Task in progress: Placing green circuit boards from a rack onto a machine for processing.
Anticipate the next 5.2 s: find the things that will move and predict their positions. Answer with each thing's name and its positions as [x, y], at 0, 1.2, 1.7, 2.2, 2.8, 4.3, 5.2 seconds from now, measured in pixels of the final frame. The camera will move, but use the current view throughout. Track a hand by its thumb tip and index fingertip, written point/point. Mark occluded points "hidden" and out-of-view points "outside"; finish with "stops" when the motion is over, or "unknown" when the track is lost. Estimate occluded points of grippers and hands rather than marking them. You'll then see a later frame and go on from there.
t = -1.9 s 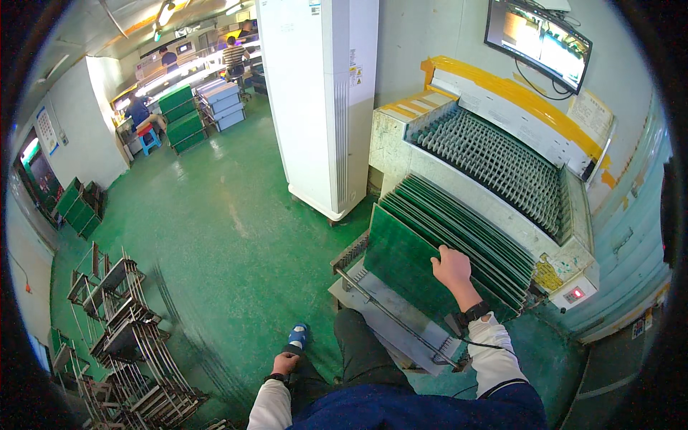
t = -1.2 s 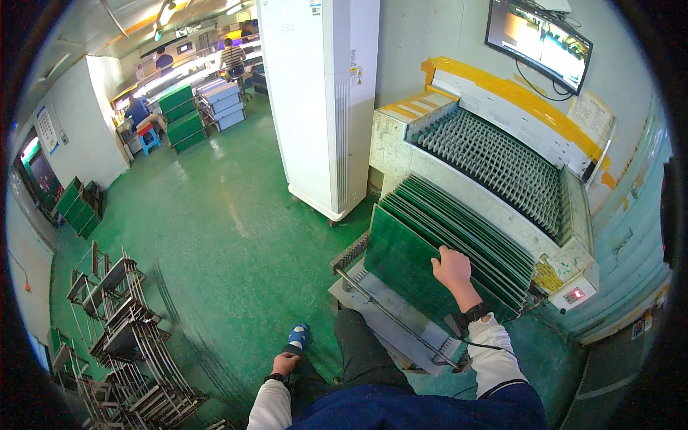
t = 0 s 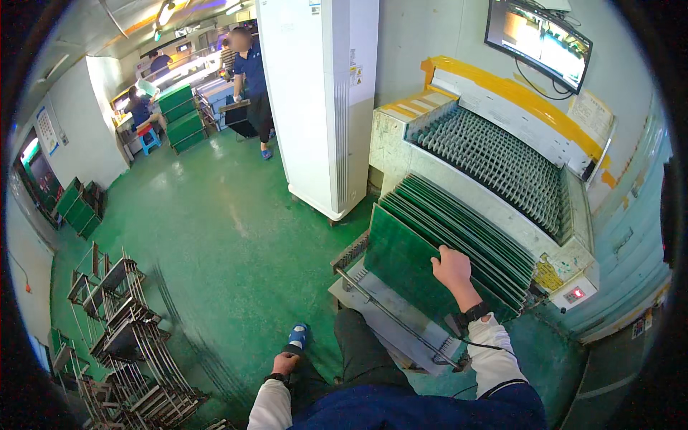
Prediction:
green circuit board: [414, 267] [413, 268] [413, 268] [428, 266] [471, 175] [498, 144] [499, 147]
right hand: [434, 260]/[444, 256] [435, 260]/[444, 257] [434, 261]/[443, 258] [441, 254]/[450, 249] [544, 180]/[540, 176] [485, 174]/[492, 166] [483, 183]/[484, 174]

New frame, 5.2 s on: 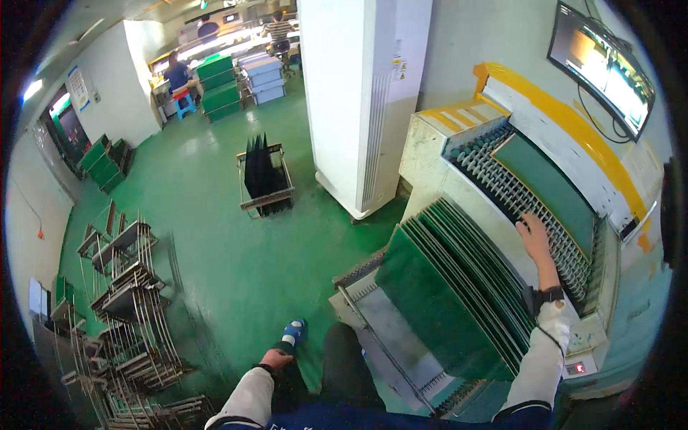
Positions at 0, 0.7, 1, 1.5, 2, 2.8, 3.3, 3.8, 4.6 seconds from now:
right hand: [522, 227]/[526, 215] [454, 325]/[466, 300] [442, 334]/[452, 314] [449, 311]/[461, 305] stops

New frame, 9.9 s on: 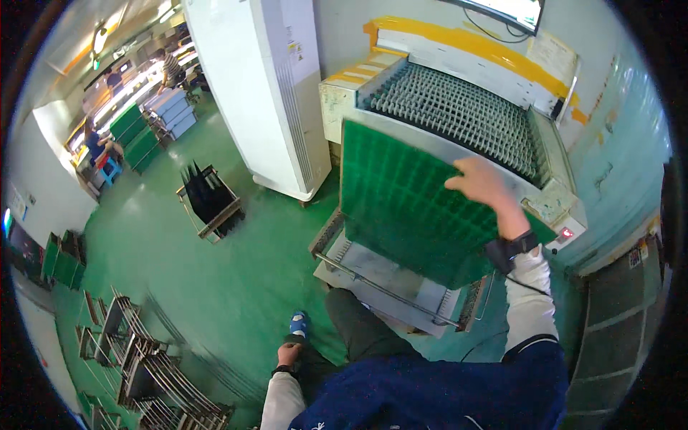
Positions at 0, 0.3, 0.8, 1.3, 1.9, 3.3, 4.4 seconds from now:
green circuit board: [425, 204] [452, 133] [471, 116] [478, 104] [476, 95] [487, 90] [487, 90]
green circuit board: hidden [432, 237] [432, 237] [432, 237] [432, 237] [409, 239] [408, 231]
right hand: [451, 183]/[458, 170] [520, 129]/[513, 127] [481, 138]/[484, 144] [476, 126]/[471, 129] [458, 131]/[466, 125] [416, 232]/[419, 216] [419, 228]/[427, 223]

